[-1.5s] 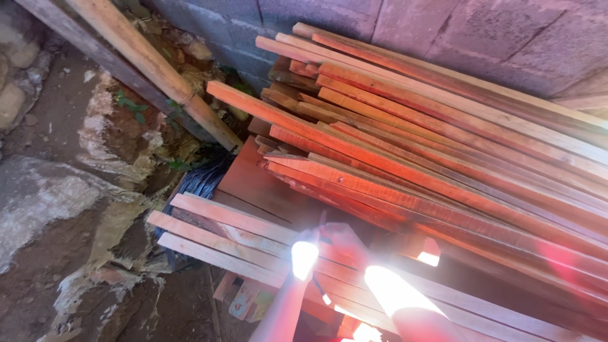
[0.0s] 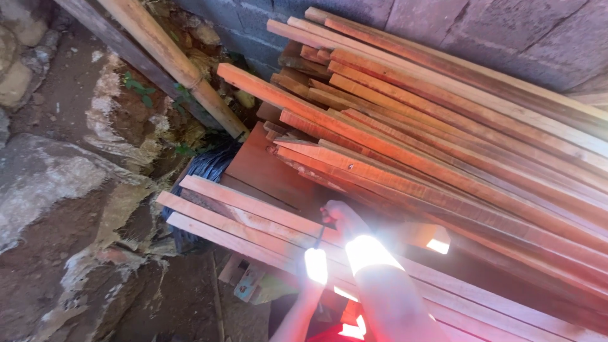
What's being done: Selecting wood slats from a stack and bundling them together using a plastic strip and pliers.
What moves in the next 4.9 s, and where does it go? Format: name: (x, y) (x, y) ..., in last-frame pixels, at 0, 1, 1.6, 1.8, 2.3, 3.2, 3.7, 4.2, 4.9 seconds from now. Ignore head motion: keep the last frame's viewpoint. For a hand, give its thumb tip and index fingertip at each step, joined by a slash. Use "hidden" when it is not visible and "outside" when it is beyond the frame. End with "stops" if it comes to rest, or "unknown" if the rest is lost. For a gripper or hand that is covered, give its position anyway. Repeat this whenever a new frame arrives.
left hand: (319, 249)/(322, 250) (320, 238)/(319, 242) (322, 243)/(317, 247) (323, 234)/(320, 254) (322, 233)/(319, 254) (323, 233)/(321, 254) (322, 239)/(320, 243) (314, 241)/(314, 237) (314, 224)/(314, 236)
right hand: (324, 214)/(322, 220) (323, 219)/(320, 225) (321, 214)/(317, 220) (324, 210)/(319, 219) (333, 227)/(325, 228) (327, 209)/(323, 217) (321, 208)/(318, 216) (316, 213)/(314, 220) (323, 206)/(319, 213)

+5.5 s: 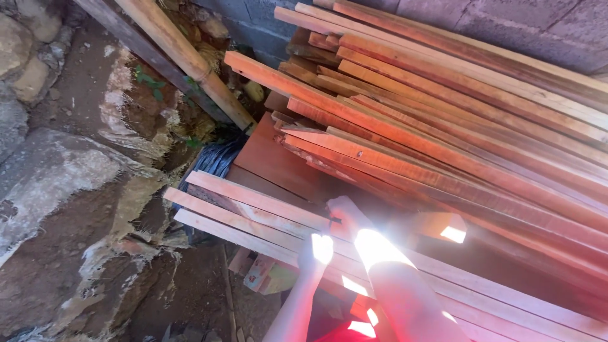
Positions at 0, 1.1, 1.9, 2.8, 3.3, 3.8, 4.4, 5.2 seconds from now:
black plastic strip: (333, 221) (314, 236) (344, 186) (353, 183) (352, 186) (355, 187) (365, 182) (366, 184)
left hand: (326, 241)/(324, 244) (307, 276)/(311, 291) (328, 191)/(329, 193) (328, 222)/(323, 219) (328, 219)/(322, 220) (329, 220)/(324, 220) (329, 220)/(323, 221) (325, 211)/(320, 209)
right hand: (329, 209)/(326, 214) (333, 204)/(330, 210) (327, 216)/(323, 223) (330, 214)/(327, 221) (332, 218)/(329, 215) (336, 219)/(333, 221) (337, 220)/(340, 218) (337, 228)/(341, 221)

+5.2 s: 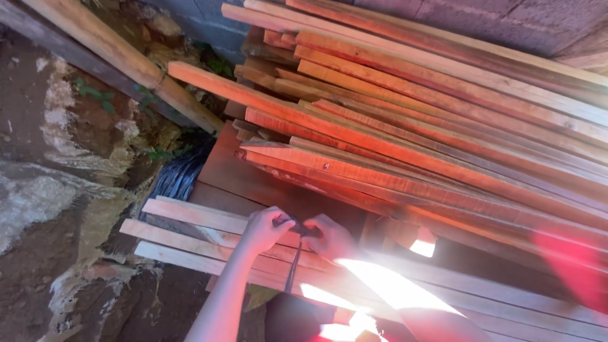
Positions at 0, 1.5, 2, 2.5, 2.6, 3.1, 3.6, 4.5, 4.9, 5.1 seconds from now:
bundle of pale wood slats: (451, 299) (451, 299) (451, 299) (451, 299) (451, 299) (451, 297) (460, 292) (440, 269) stops
black plastic strip: (299, 239) (304, 239) (305, 238) (301, 245) (306, 226) stops
left hand: (292, 225)/(287, 223) (303, 233)/(302, 232) (304, 235)/(302, 235) (252, 254)/(217, 254) (247, 270)/(214, 282) (287, 256)/(294, 253) (289, 242)/(297, 239) (229, 263)/(229, 258) (134, 256)/(137, 251) (139, 242)/(141, 236)
right hand: (306, 241)/(310, 233) (307, 202)/(306, 212) (308, 200)/(310, 206) (306, 222)/(304, 224) (299, 236)/(301, 236) (294, 235)/(300, 240) (303, 206)/(318, 225) (262, 247)/(262, 236) (176, 238)/(185, 231) (177, 227)/(187, 227)

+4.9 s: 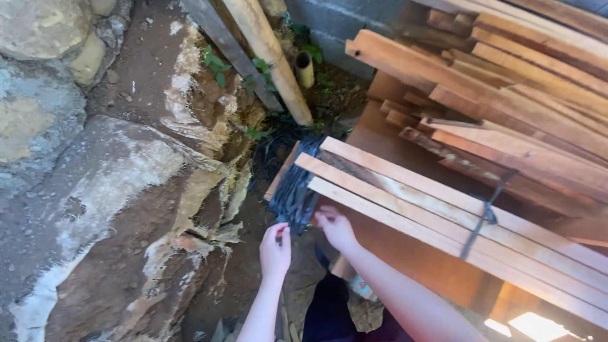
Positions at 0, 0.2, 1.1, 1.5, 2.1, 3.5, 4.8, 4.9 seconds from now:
bundle of pale wood slats: (575, 276) (575, 276) (575, 276) (575, 276) (552, 276) (550, 282) (592, 294) (598, 298)
black plastic strip: hidden hidden (348, 229) (464, 257) (540, 265) outside outside outside
left hand: (287, 228)/(286, 224) (294, 214)/(294, 209) (315, 211)/(309, 200) (360, 236)/(352, 224) (520, 296)/(537, 267) outside outside outside
right hand: (318, 216)/(321, 210) (313, 205)/(317, 207) (370, 250)/(368, 248) (568, 293)/(554, 285) outside/(601, 313) outside outside outside

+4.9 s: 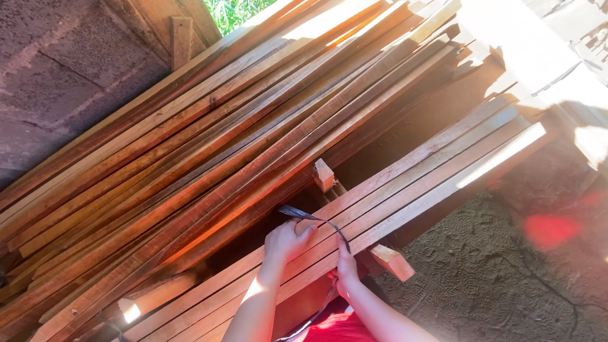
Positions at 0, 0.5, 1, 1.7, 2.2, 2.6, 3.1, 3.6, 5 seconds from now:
black plastic strip: (342, 236) (343, 236) (343, 236) (297, 233) (351, 278) (366, 287) (362, 304) (335, 293) (317, 271)
left hand: (315, 226)/(299, 221) (331, 276)/(305, 220) (327, 274)/(305, 218) (327, 269)/(310, 229) (326, 263)/(306, 223) (329, 270)/(305, 223) (328, 270)/(305, 222) (320, 246)/(301, 222) (292, 209)/(292, 207)
right hand: (339, 235)/(332, 240) (340, 233)/(331, 238) (338, 233)/(330, 252) (297, 226)/(298, 231) (358, 286)/(354, 274) (383, 297)/(383, 292) (381, 299)/(375, 301) (338, 271)/(332, 267) (318, 260)/(310, 267)

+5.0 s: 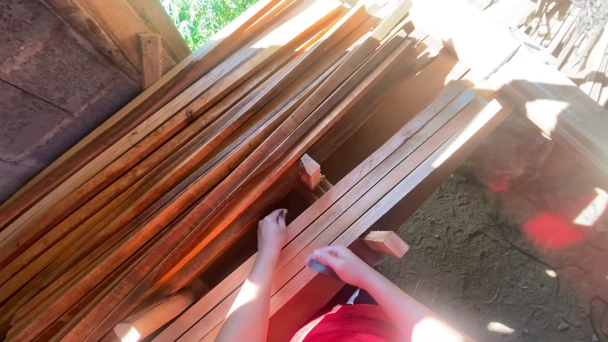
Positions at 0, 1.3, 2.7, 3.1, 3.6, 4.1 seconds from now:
black plastic strip: (318, 266) (285, 203) (279, 203) (269, 210) (275, 209) (278, 221)
left hand: (284, 210)/(284, 209) (268, 192)/(266, 191) (289, 213)/(292, 214) (296, 218)/(297, 218) (285, 213)/(290, 219) (290, 222)/(290, 223)
right hand: (318, 255)/(310, 264) (301, 229)/(298, 226) (305, 223)/(299, 217) (290, 232)/(292, 230) (290, 223)/(290, 224) (293, 215)/(295, 221)

